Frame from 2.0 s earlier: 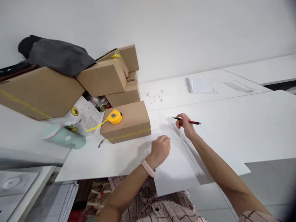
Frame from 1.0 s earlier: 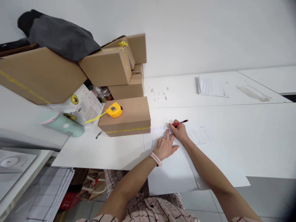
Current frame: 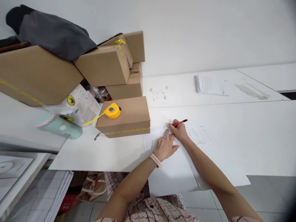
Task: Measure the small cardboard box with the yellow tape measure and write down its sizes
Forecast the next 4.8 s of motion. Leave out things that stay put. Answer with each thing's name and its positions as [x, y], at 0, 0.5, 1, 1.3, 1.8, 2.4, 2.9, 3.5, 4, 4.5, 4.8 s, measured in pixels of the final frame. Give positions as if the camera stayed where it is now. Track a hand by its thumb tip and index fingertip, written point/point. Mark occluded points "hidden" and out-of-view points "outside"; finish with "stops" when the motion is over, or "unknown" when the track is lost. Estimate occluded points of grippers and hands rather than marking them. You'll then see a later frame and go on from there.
yellow tape measure: [113, 111] [113, 111] [113, 111] [113, 111] [113, 111] [113, 111] [119, 115] [96, 108] [91, 114] [92, 115] [96, 134]
red and black pen: [179, 123] [179, 123] [179, 123] [180, 123] [181, 122] [180, 143] hidden hidden hidden hidden [175, 153]
left hand: [178, 146]/[173, 135] [178, 146]/[174, 135] [178, 147]/[173, 135] [178, 146]/[173, 135] [178, 147]/[173, 135] [145, 134]/[147, 129] [114, 116]/[119, 112] [88, 106]/[95, 107] [84, 109]/[90, 111] [84, 109]/[90, 110] [86, 139]/[96, 130]
right hand: [170, 124]/[173, 127] [170, 124]/[174, 127] [171, 124]/[174, 127] [171, 124]/[175, 127] [172, 122]/[175, 126] [186, 141]/[178, 133] [158, 134]/[153, 130] [140, 100]/[146, 103] [141, 107]/[147, 109] [141, 108]/[146, 112] [138, 101]/[144, 105]

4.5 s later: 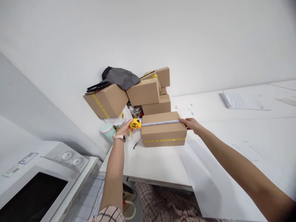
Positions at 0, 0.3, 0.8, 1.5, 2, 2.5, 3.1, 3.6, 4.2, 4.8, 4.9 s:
yellow tape measure: [136, 125] [145, 138] [169, 138] [169, 139] [142, 146] [148, 133] [168, 142] [167, 143] [169, 172] [207, 186] [199, 177]
small cardboard box with yellow stripe: [163, 129] [163, 129] [163, 129] [163, 129] [163, 129] [166, 121] [166, 118] [166, 118] [161, 126] stops
left hand: [135, 120]/[137, 121] [146, 138]/[148, 134] [167, 129]/[172, 133] [167, 129]/[172, 133] [146, 145]/[142, 140] [153, 132]/[150, 127] [170, 140]/[171, 136] [169, 142]/[170, 134] [171, 178]/[171, 161] [213, 200]/[200, 160] [206, 186]/[194, 154]
right hand: [178, 119]/[182, 123] [177, 113]/[182, 117] [165, 110]/[164, 112] [163, 112]/[164, 113] [190, 117]/[186, 118] [182, 107]/[183, 108] [181, 109]/[171, 102] [180, 109]/[170, 105] [180, 134]/[173, 129] [220, 160]/[211, 160] [222, 155]/[217, 154]

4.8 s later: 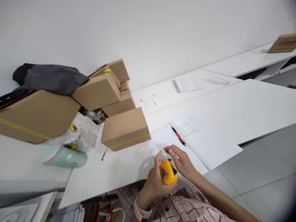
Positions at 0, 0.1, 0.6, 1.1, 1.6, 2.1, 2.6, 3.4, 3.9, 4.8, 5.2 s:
yellow tape measure: [168, 172] [162, 166] [136, 153] [134, 154] stops
red and black pen: [179, 136] [179, 136] [179, 136] [178, 119] stops
left hand: [173, 183]/[160, 151] [167, 174]/[155, 147] [137, 157]/[133, 146] [182, 139]/[177, 131] [182, 138]/[175, 131] [182, 138]/[173, 129] stops
right hand: [172, 147]/[168, 148] [174, 140]/[172, 140] [176, 132]/[172, 132] [172, 115]/[171, 119] [167, 121]/[170, 122] [169, 122]/[174, 124] stops

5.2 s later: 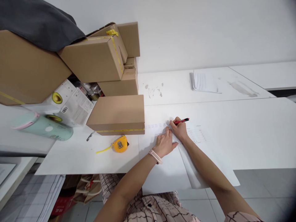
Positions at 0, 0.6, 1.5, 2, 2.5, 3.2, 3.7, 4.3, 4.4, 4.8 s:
yellow tape measure: [121, 144] [121, 144] [122, 145] [79, 136] [89, 130] [122, 149] [115, 130] [97, 118] [100, 118] [100, 118]
red and black pen: [180, 121] [181, 122] [175, 132] stops
small cardboard box with yellow stripe: [117, 115] [117, 115] [117, 115] [117, 115] [122, 119] [136, 131] stops
left hand: [177, 143]/[170, 129] [177, 143]/[171, 129] [124, 152]/[119, 140] [79, 142]/[79, 132] [84, 133]/[90, 125] [112, 159]/[126, 143] [107, 132]/[115, 123] [94, 114]/[101, 114] [95, 114]/[102, 114] [96, 114]/[103, 115]
right hand: [171, 122]/[175, 125] [171, 122]/[175, 125] [171, 135]/[166, 131] [156, 152]/[153, 147] unknown

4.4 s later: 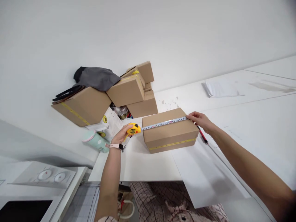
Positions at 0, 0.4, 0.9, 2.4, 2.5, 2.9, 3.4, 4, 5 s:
yellow tape measure: [134, 129] [134, 130] [145, 146] [145, 152] [142, 145] [171, 156] [180, 165] [183, 165] [180, 172]
small cardboard box with yellow stripe: [170, 131] [170, 131] [170, 131] [168, 129] [169, 129] [165, 118] [165, 118] [165, 119] [164, 121]
left hand: [133, 125]/[136, 126] [133, 126]/[137, 127] [144, 142]/[148, 133] [147, 150]/[142, 143] [144, 143]/[140, 136] [172, 154]/[168, 144] [183, 162]/[179, 154] [187, 166]/[181, 154] [183, 175]/[177, 158]
right hand: [185, 116]/[190, 119] [185, 116]/[189, 121] [188, 107]/[192, 111] [188, 128]/[185, 118] [184, 120]/[183, 114] [176, 102]/[172, 101] [177, 103]/[168, 101] [177, 104]/[168, 102] [175, 105]/[170, 101]

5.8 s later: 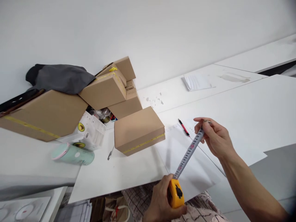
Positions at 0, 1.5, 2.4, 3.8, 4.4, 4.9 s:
yellow tape measure: [176, 193] [143, 114] stops
red and black pen: [184, 128] [184, 128] [174, 142] [157, 138] stops
left hand: [184, 209]/[173, 174] [152, 122]/[146, 110] [168, 158]/[163, 145] [158, 155]/[156, 147] stops
right hand: [204, 122]/[194, 121] [170, 161]/[164, 154] [167, 140]/[167, 139] [151, 140]/[155, 142] stops

